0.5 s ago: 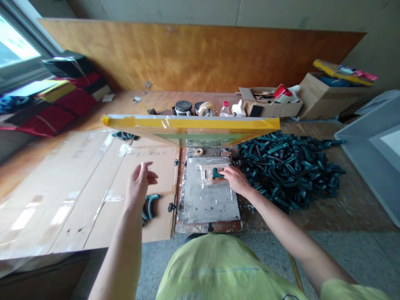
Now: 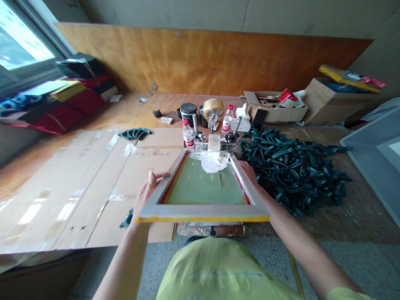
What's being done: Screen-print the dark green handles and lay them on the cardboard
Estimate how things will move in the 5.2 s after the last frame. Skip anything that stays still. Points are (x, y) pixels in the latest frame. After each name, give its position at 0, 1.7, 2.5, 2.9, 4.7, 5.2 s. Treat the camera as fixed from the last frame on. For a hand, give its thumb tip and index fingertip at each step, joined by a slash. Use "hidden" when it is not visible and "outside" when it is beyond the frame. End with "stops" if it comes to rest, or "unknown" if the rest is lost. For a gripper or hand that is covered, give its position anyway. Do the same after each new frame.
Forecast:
yellow-edged screen printing frame: (205, 183) (205, 155) (210, 136) stops
white tissue: hidden hidden hidden hidden (248, 146) (230, 187)
dark green handle: hidden (217, 175) (196, 200) (204, 199) (204, 200) (213, 193)
left hand: (156, 174)/(168, 175) (152, 148)/(166, 150) (198, 200)/(203, 206) (204, 200)/(210, 207) (213, 197)/(214, 203) (214, 193)/(219, 191)
right hand: (236, 166)/(233, 164) (233, 160)/(233, 157) (226, 201)/(221, 197) (263, 185)/(261, 182) (255, 143)/(255, 140) (240, 180)/(234, 176)

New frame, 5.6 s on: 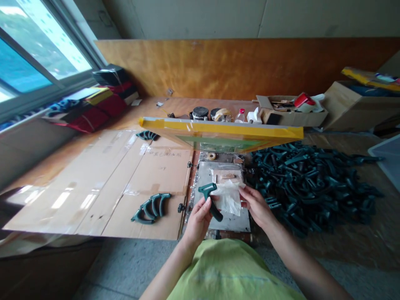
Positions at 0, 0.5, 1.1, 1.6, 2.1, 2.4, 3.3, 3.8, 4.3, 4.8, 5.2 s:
white tissue: (229, 198) (226, 202) (240, 191) (238, 195) (240, 202) (231, 205) (221, 209) (238, 195) (219, 200) (232, 186) (231, 194)
dark green handle: (210, 198) (208, 200) (209, 201) (211, 203) (212, 202) (217, 203) (218, 200) (217, 206) (217, 210) (224, 209) (221, 206)
left hand: (209, 199)/(216, 199) (209, 201)/(215, 199) (214, 200)/(219, 202) (214, 202)/(219, 204) (216, 203)/(220, 204) (228, 213)/(224, 210) (225, 214)/(224, 214) (228, 211)/(225, 209) (230, 214)/(229, 211) (234, 216)/(232, 213) (234, 217)/(231, 214)
right hand: (238, 189)/(236, 191) (225, 206)/(223, 185) (243, 187)/(243, 187) (240, 190)/(242, 190) (239, 193)/(241, 195) (225, 203)/(229, 202) (217, 201)/(223, 205) (234, 189)/(239, 194) (221, 202)/(215, 198) (235, 188)/(236, 195) (236, 196)/(233, 200)

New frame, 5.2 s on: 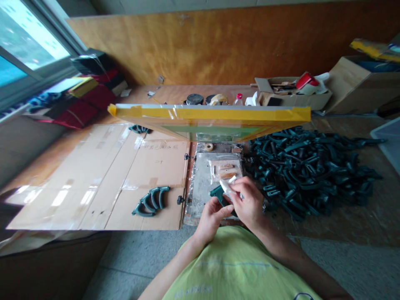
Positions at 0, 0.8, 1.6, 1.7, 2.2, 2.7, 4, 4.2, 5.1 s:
yellow-edged screen printing frame: (214, 125) (214, 125) (214, 125) (214, 125) (214, 125) (214, 125) (214, 125) (214, 125) (208, 165)
white tissue: (228, 186) (237, 175) (246, 178) (247, 176) (252, 129) hidden hidden hidden hidden
dark green handle: (219, 197) (219, 199) (223, 199) (225, 199) (217, 194) (233, 189) hidden hidden hidden
dark green handle: hidden hidden hidden hidden hidden hidden (265, 163) (232, 170) hidden
left hand: (232, 208)/(230, 205) (229, 207)/(226, 203) (231, 207)/(230, 202) (232, 206)/(231, 202) (224, 195)/(220, 194) (241, 191)/(236, 188) (206, 194)/(204, 192) (199, 190)/(198, 188) (150, 153)/(167, 157)
right hand: (233, 187)/(230, 192) (238, 179)/(236, 182) (245, 177)/(248, 181) (246, 175)/(250, 180) (259, 138)/(259, 131) (234, 204)/(235, 196) (262, 167)/(263, 163) (237, 172)/(233, 168) unknown

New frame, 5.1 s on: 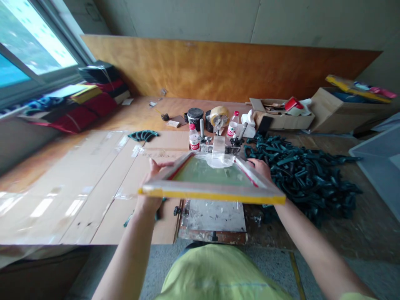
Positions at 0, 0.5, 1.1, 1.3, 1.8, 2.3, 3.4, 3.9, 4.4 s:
yellow-edged screen printing frame: (212, 175) (210, 196) (210, 196) (210, 196) (210, 196) (215, 155) (224, 142) stops
small ink-covered squeegee: (219, 146) (218, 160) (220, 179) (221, 182) (219, 172) (220, 143) stops
dark green handle: hidden hidden hidden hidden hidden (221, 180) (126, 238) (128, 234) hidden
dark green handle: hidden hidden hidden hidden hidden hidden (251, 201) (257, 196) (264, 201)
left hand: (158, 162)/(171, 167) (184, 198)/(180, 190) (184, 199)/(182, 193) (184, 199)/(183, 193) (183, 198)/(181, 193) (160, 147)/(174, 150) (126, 235)/(137, 230) (128, 230)/(139, 235) unknown

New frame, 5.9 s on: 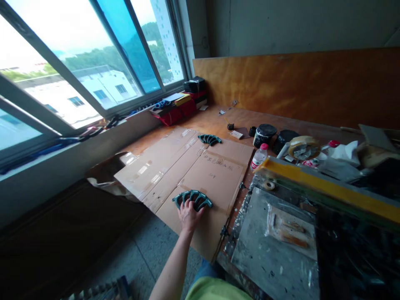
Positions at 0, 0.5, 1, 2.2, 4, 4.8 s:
yellow-edged screen printing frame: (331, 192) (331, 192) (331, 192) (302, 237) (311, 240) (316, 185)
dark green handle: (205, 203) (209, 154) stops
dark green handle: (198, 200) (204, 152) stops
dark green handle: (191, 197) (200, 149) stops
dark green handle: (184, 197) (196, 149) stops
dark green handle: (178, 201) (191, 150) stops
dark green handle: hidden hidden (342, 291) hidden hidden (218, 219)
left hand: (203, 207)/(195, 203) (208, 156)/(202, 153) (207, 170)/(202, 164) (242, 192)/(248, 195) (242, 190)/(249, 193) (219, 216)/(215, 228)

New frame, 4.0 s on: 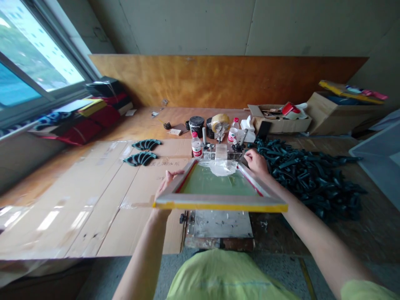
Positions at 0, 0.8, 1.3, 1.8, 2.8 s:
yellow-edged screen printing frame: (220, 182) (214, 148) (214, 148) (216, 195) (216, 203)
small ink-covered squeegee: (221, 152) (221, 152) (221, 152) (221, 152) (224, 180)
dark green handle: hidden (257, 197) (230, 188) hidden hidden
left hand: (170, 173)/(182, 174) (175, 209)/(174, 222) (171, 167)/(176, 167) (175, 182)/(183, 183) (189, 204)/(185, 197)
right hand: (242, 159)/(241, 156) (248, 203)/(246, 200) (235, 191)/(230, 189) (246, 176)/(240, 171) (228, 183)/(224, 185)

